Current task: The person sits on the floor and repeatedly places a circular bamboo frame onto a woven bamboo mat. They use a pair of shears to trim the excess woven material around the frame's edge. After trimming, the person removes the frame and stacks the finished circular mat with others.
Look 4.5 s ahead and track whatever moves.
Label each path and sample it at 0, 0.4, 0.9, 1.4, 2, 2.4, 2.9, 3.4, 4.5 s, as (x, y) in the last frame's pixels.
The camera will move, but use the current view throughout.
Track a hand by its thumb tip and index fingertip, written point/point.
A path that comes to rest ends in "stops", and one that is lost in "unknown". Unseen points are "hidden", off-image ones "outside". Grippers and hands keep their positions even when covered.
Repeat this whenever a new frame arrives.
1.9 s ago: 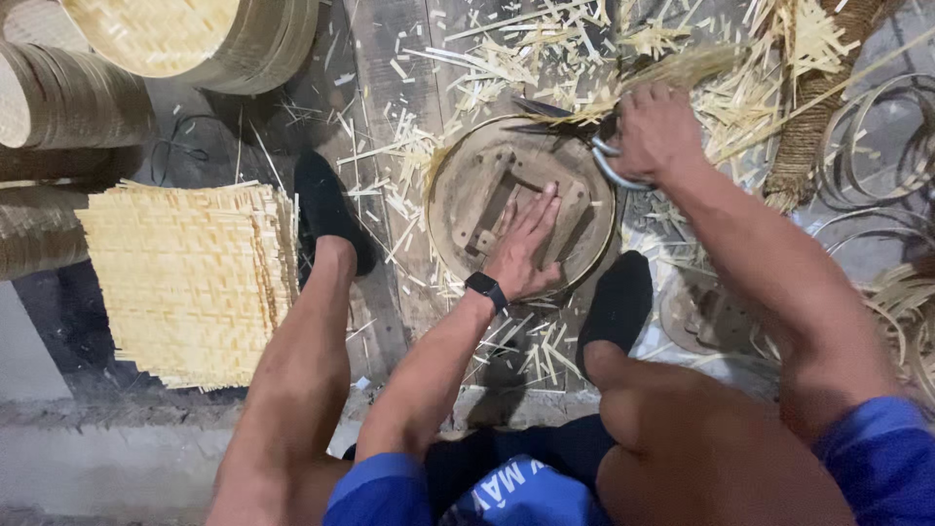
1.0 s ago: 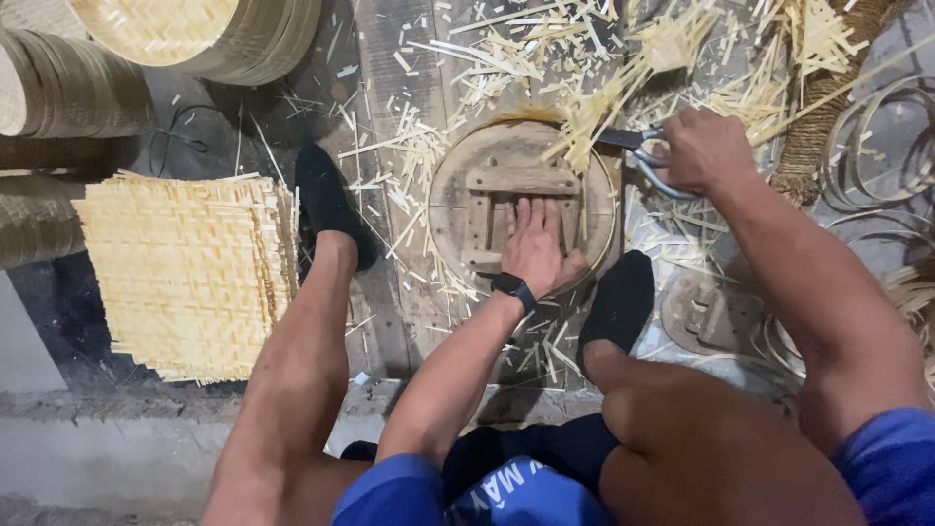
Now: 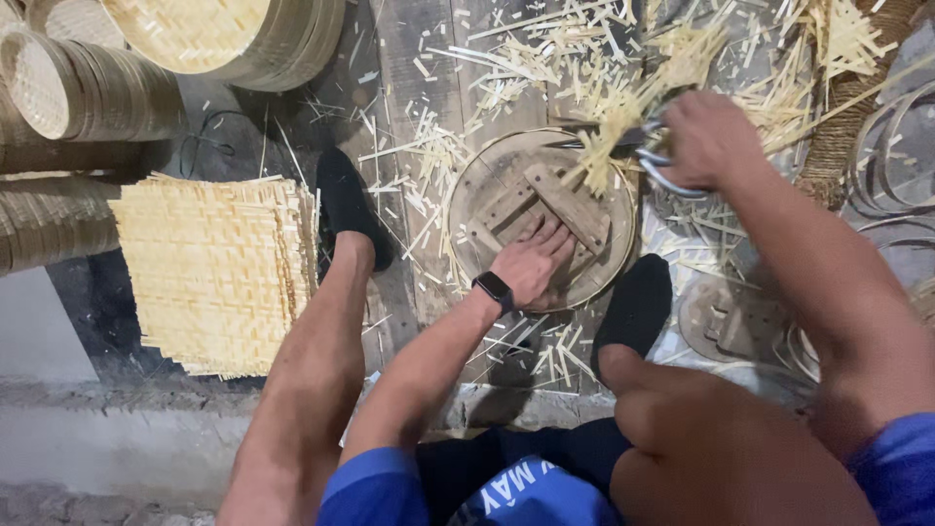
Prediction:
large metal shears: (634, 140) (662, 140) (750, 105) (746, 127) stops
round wooden mold with cleats: (541, 221) (541, 221) (549, 224) (550, 231) (551, 227) (543, 219) (553, 178) (551, 198) (496, 203)
round woven bamboo tray: (541, 221) (541, 221) (549, 224) (551, 231) (551, 227) (543, 219) (551, 180) (545, 203) (508, 155)
left hand: (559, 287)/(574, 230) (532, 284)/(558, 264) (538, 185)/(543, 172) (552, 145)/(541, 136) (577, 141)/(562, 136) (473, 182)/(467, 183) (515, 267)/(513, 259) (540, 276)/(537, 274) (396, 76)/(403, 81)
right hand: (660, 164)/(689, 147) (701, 143)/(712, 141) (750, 151)/(826, 110) (626, 205)/(631, 204) (631, 201)/(635, 195) (632, 233)/(637, 229) (646, 210)/(660, 188) (637, 216)/(668, 189) (707, 208)/(623, 205)

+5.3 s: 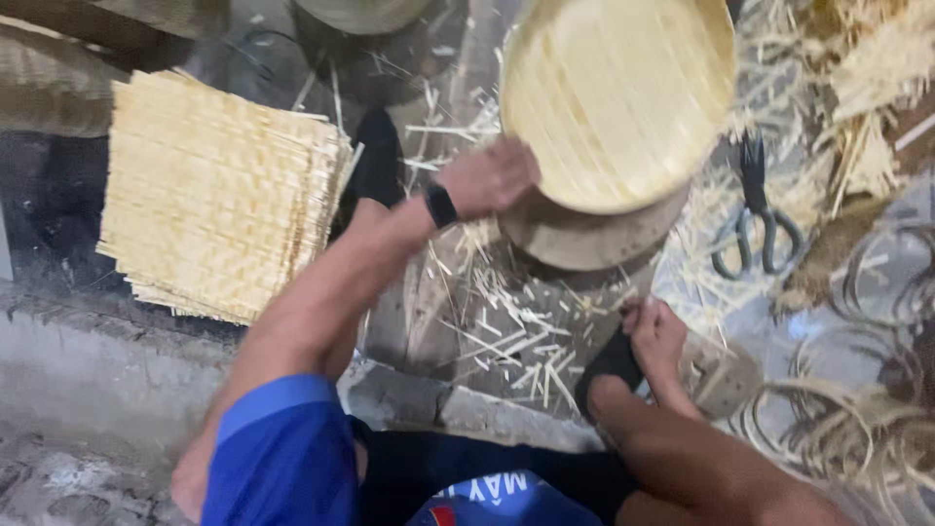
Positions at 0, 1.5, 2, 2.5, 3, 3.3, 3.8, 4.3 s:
square woven bamboo mat: (216, 193) (191, 203) (198, 197) (193, 211) (220, 206) (219, 209) (210, 218) (230, 223)
left hand: (516, 179)/(539, 161) (303, 250)/(263, 250) (261, 245)/(257, 242) (262, 238)/(257, 245) (326, 239)/(294, 225) (351, 232)/(307, 206) (303, 215)/(304, 210) (211, 209)/(211, 217)

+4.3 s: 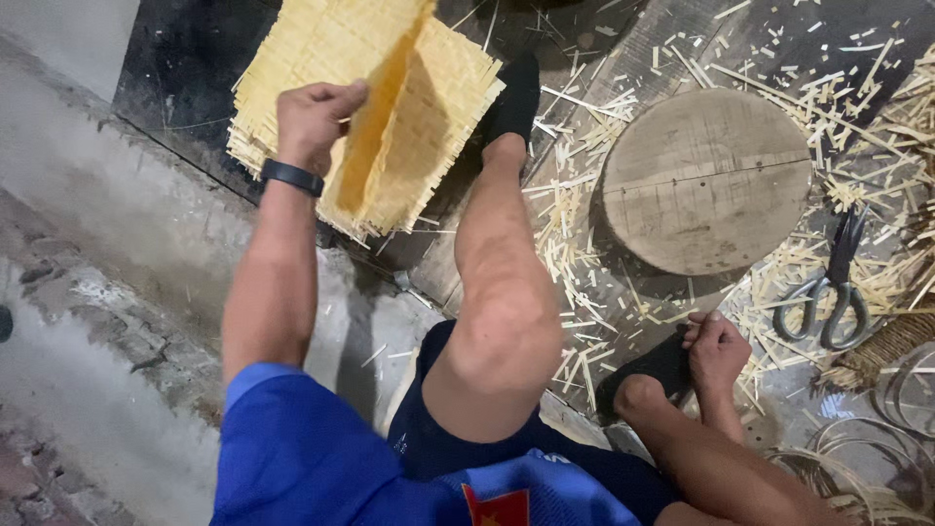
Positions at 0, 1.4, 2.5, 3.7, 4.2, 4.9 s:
square woven bamboo mat: (377, 110) (707, 172) (711, 162) (701, 197) stops
thin bamboo hoop: hidden hidden hidden (919, 351) (756, 365) (796, 226)
left hand: (360, 93)/(356, 100) (596, 149)/(586, 145) (602, 161)/(583, 151) (831, 213)/(852, 166) (766, 125)/(690, 218) (637, 85)/(674, 116)
right hand: (714, 310)/(693, 319) (755, 211)/(820, 197) (686, 225)/(721, 185) outside (763, 207)/(827, 242) outside

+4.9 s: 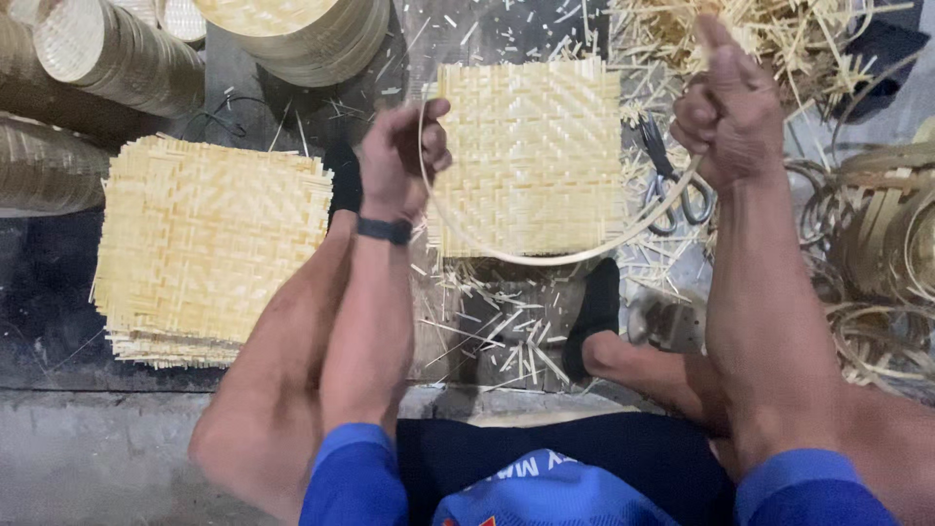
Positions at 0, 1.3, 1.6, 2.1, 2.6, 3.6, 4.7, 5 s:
square woven bamboo mat: (526, 158) (526, 158) (526, 158) (526, 158) (526, 158) (534, 118) (525, 142) (520, 132)
thin bamboo hoop: (562, 139) (523, 144) (516, 167) (521, 157) (519, 148) (536, 135) (526, 148) (521, 137)
left hand: (401, 99)/(441, 108) (424, 144)/(415, 137) (430, 183)/(422, 171) (436, 165)/(427, 161) (436, 157)/(427, 154) (525, 64)/(518, 47) (515, 71)/(503, 86) (509, 63)/(495, 71)
right hand: (730, 55)/(700, 30) (610, 141)/(612, 128) (600, 167)/(605, 155) (603, 161)/(608, 159) (605, 153)/(611, 150) (480, 229)/(481, 185) (584, 82)/(579, 112) (565, 59)/(589, 70)

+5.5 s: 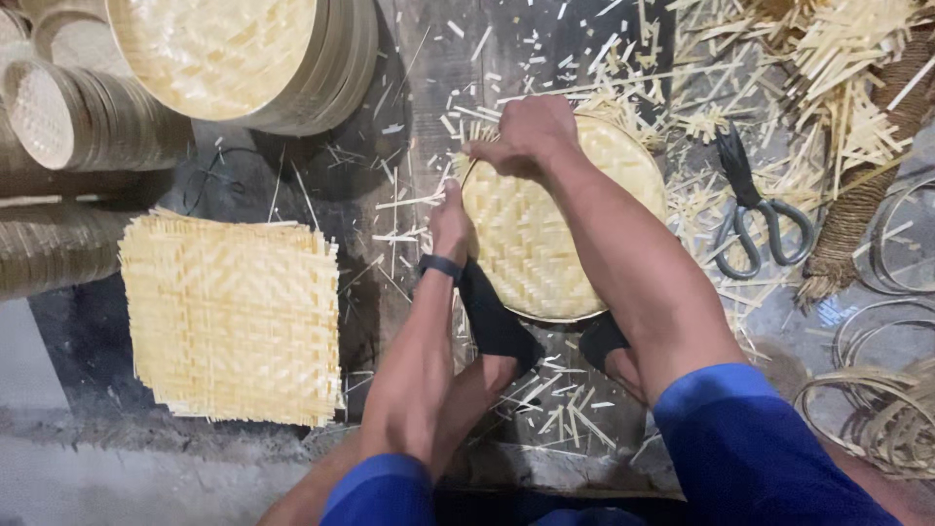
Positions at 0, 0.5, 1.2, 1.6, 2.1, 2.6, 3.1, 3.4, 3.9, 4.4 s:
large metal shears: (751, 205) (751, 205) (751, 205) (751, 205) (751, 205) (751, 205) (755, 237) (698, 244) (678, 207) (695, 208)
round wooden mold with cleats: hidden hidden hidden (580, 238) (583, 256) (589, 258) (584, 240) (574, 240) (572, 247) (570, 249)
square woven bamboo mat: (552, 219) (568, 253) (545, 220) (581, 245) (584, 262) (590, 263) (584, 242) (576, 246) stops
thin bamboo hoop: (560, 216) (568, 256) (545, 220) (581, 242) (584, 259) (591, 260) (587, 242) (577, 243) (573, 250) (572, 252)
left hand: (450, 183)/(462, 207) (432, 241)/(426, 237) (431, 231)/(442, 220) (491, 240)/(483, 229) (572, 278)/(506, 250) (574, 267)/(515, 233) (641, 282)/(622, 213) (620, 280)/(622, 215) (615, 291)/(622, 224) (593, 313)/(632, 255)
right hand: (465, 154)/(524, 155) (740, 251)/(773, 221) (693, 199)/(665, 191) (690, 227)/(690, 224) (592, 238)/(582, 180) (654, 236)/(668, 211) (743, 303)/(748, 275) (699, 280)/(733, 261) (700, 247)/(739, 234) (706, 235)/(726, 216)

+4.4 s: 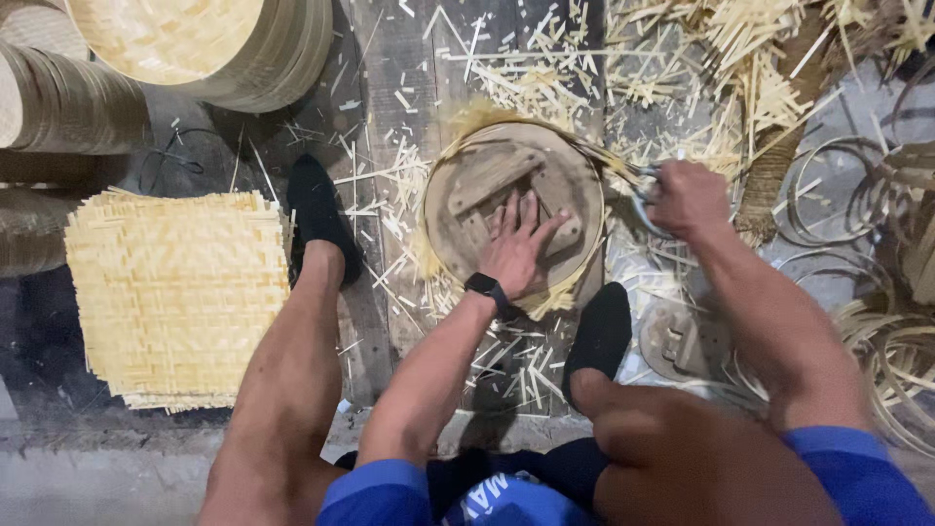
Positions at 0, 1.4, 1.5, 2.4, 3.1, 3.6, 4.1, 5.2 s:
large metal shears: (631, 175) (633, 168) (599, 151) (600, 158) (631, 175) (624, 173) (632, 174) (596, 151)
left hand: (538, 272)/(568, 212) (541, 287)/(548, 221) (541, 289)/(547, 222) (565, 254)/(536, 182) (524, 284)/(552, 216) (564, 244)/(501, 200) (555, 269)/(539, 205) (514, 284)/(545, 233)
right hand: (639, 196)/(656, 178) (635, 173)/(647, 156) (624, 171)/(650, 150) (630, 174)/(651, 147) (630, 180)/(645, 160) (627, 188)/(653, 168) (632, 182)/(651, 164) (615, 169)/(641, 151)

